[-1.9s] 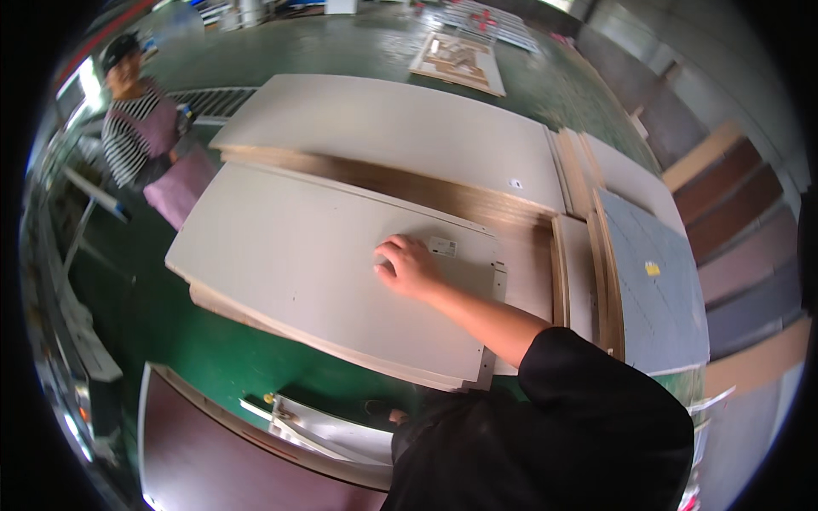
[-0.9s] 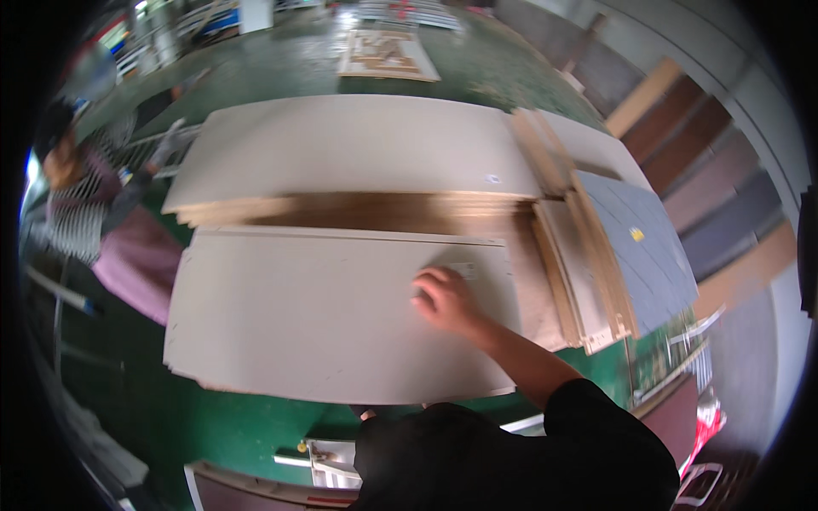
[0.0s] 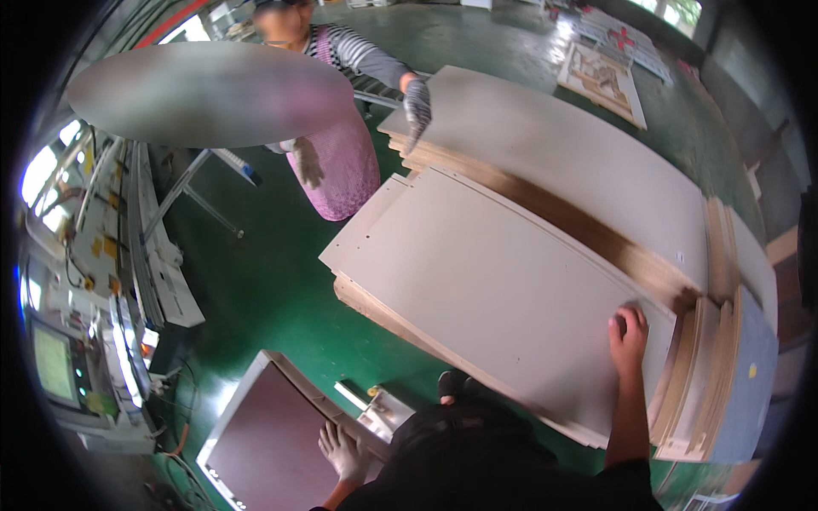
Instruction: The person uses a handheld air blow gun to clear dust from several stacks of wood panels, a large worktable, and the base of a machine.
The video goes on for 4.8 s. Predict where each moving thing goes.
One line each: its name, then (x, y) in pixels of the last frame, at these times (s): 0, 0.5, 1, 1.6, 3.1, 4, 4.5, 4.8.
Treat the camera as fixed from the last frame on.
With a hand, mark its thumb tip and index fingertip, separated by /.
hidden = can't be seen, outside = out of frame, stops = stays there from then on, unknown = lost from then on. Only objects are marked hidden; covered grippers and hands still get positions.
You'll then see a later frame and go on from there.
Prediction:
orange air blow gun: hidden hidden hidden hidden hidden hidden (136, 372) (130, 402)
left hand: (360, 438)/(335, 424) (324, 289)/(313, 273) (336, 275)/(337, 276) (307, 339)/(307, 337) (217, 328)/(222, 333) (268, 395)/(273, 394) (237, 349)/(244, 352) (182, 370)/(192, 373)
right hand: (613, 323)/(619, 312) (633, 414)/(646, 397) (614, 400)/(636, 381) (421, 310)/(437, 284) (253, 220)/(254, 216) (126, 345)/(131, 351) (134, 375)/(135, 375) (150, 391)/(149, 390)

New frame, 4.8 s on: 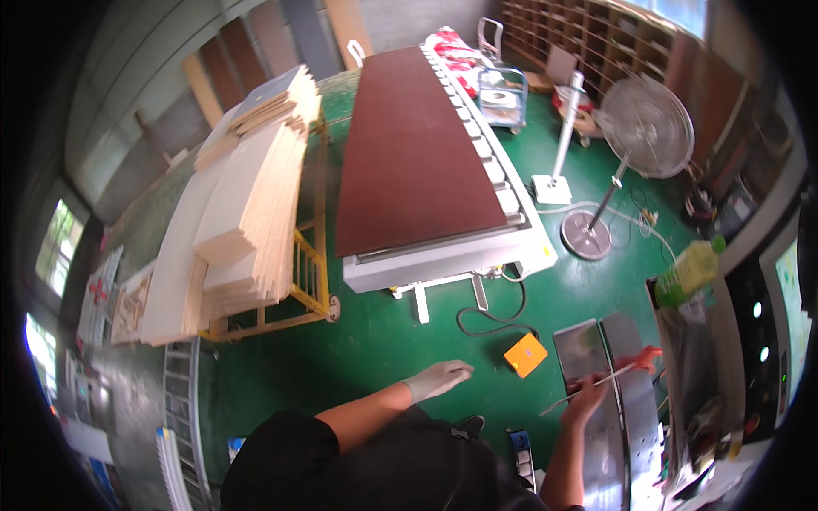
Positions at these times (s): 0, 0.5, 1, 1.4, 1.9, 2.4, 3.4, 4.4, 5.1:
orange air blow gun: (643, 359) (438, 281) (319, 342) (263, 343) (215, 340) (212, 357) (229, 313) (279, 330) (335, 349)
left hand: (467, 374)/(468, 372) (422, 305)/(426, 304) (293, 323)/(294, 326) (239, 335)/(232, 332) (239, 463)/(246, 470) (240, 469)/(247, 473) (242, 470)/(242, 471) (256, 471)/(251, 473) (252, 465)/(244, 473)
right hand: (587, 377)/(588, 379) (413, 346)/(415, 332) (346, 380)/(341, 363) (294, 371)/(282, 360) (223, 347)/(235, 343) (217, 366)/(228, 362) (232, 324)/(244, 323) (280, 355)/(292, 351) (339, 369)/(351, 365)

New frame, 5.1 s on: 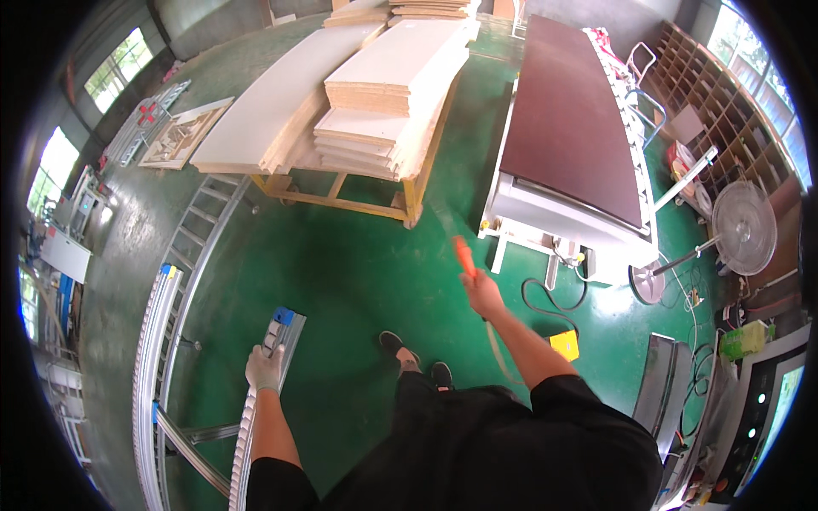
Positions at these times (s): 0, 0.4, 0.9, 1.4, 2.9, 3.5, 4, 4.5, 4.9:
orange air blow gun: (464, 255) (537, 253) (630, 264) (710, 326) (718, 267) (664, 205) (616, 149) (559, 202) (537, 160)
left hand: (281, 348)/(264, 353) (279, 347)/(261, 351) (274, 346)/(257, 343) (393, 444)/(380, 438) (443, 328)/(440, 324) (406, 353)/(404, 356) (418, 353)/(417, 353) (450, 309)/(450, 310) (433, 299)/(432, 302)
right hand: (460, 278)/(468, 279) (516, 274)/(513, 285) (618, 290)/(603, 297) (711, 328)/(699, 330) (718, 268)/(708, 269) (660, 211)/(652, 224) (616, 156)/(608, 167) (564, 214)/(561, 228) (547, 167)/(550, 182)

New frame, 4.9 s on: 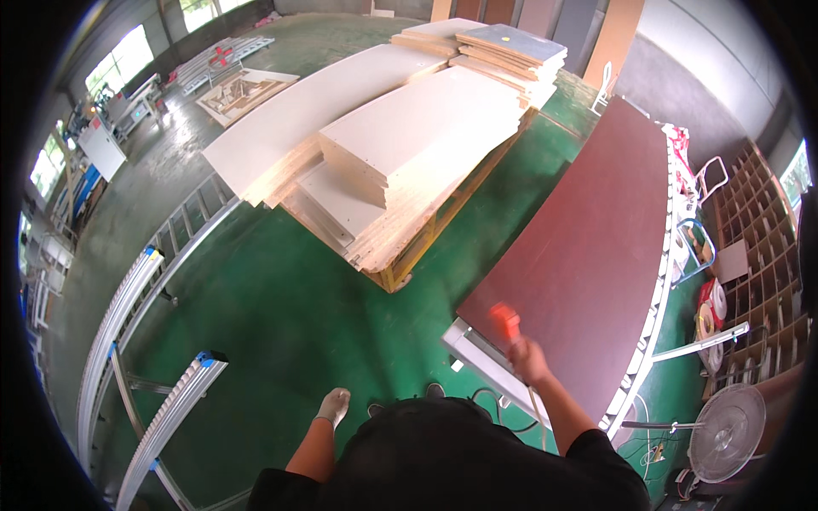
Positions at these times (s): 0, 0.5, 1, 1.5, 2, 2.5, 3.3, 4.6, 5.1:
orange air blow gun: (506, 321) (586, 238) (611, 231) (577, 210) (525, 266) (434, 330) (392, 299) (482, 342) (506, 328)
left hand: (348, 395)/(350, 396) (337, 426)/(338, 430) (343, 410)/(341, 414) (400, 386)/(400, 385) (369, 411)/(367, 416) (384, 407)/(383, 408) (363, 418)/(366, 421) (312, 317)/(317, 323) (295, 225)/(321, 218)
right hand: (511, 335)/(509, 351) (589, 248)/(570, 269) (615, 238)/(595, 255) (574, 224)/(565, 241) (520, 291)/(525, 300) (445, 341)/(461, 338) (401, 312)/(414, 314) (482, 363)/(487, 369) (517, 345)/(519, 349)

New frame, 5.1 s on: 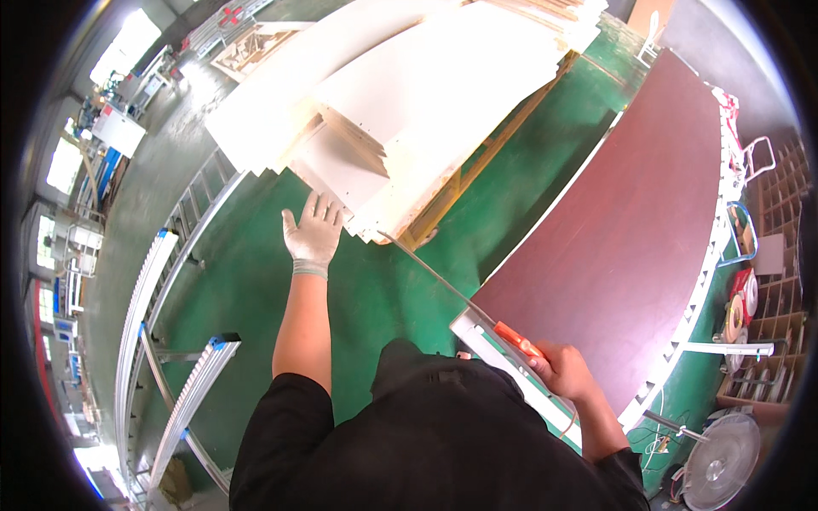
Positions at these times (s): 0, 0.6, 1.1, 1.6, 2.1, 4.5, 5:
orange air blow gun: (518, 341) (499, 318) (529, 304) (519, 266) (577, 138) (337, 212) (314, 221)
left hand: (288, 208)/(319, 193) (294, 154)/(302, 153) (404, 99)/(400, 87) (423, 106)/(417, 84) (417, 102)/(413, 85) (102, 236)/(98, 251) (185, 256)/(177, 269)
right hand: (524, 367)/(529, 365) (506, 330)/(504, 350) (527, 324)/(507, 345) (522, 279)/(516, 297) (578, 146)/(564, 164) (335, 226)/(342, 245) (316, 229)/(328, 244)

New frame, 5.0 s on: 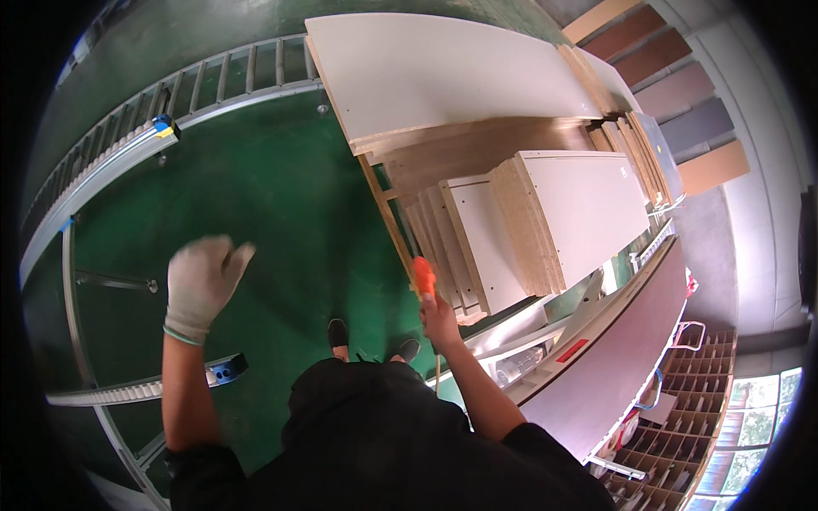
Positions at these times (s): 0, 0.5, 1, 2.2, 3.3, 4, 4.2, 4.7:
orange air blow gun: (423, 278) (402, 263) (377, 260) (469, 263) (439, 402) (546, 442) (518, 443) (496, 438)
left hand: (246, 250)/(219, 268) (209, 357)/(210, 364) (212, 358)/(212, 361) (210, 359)/(209, 359) (382, 285)/(381, 275) (316, 360)/(312, 357) (324, 374)/(323, 370) (428, 331)/(421, 330)
right hand: (429, 295)/(424, 311) (404, 279)/(409, 288) (377, 279)/(391, 285) (462, 277)/(455, 293) (438, 419)/(448, 418) (544, 453)/(525, 456) (525, 454)/(507, 463) (499, 450)/(483, 455)

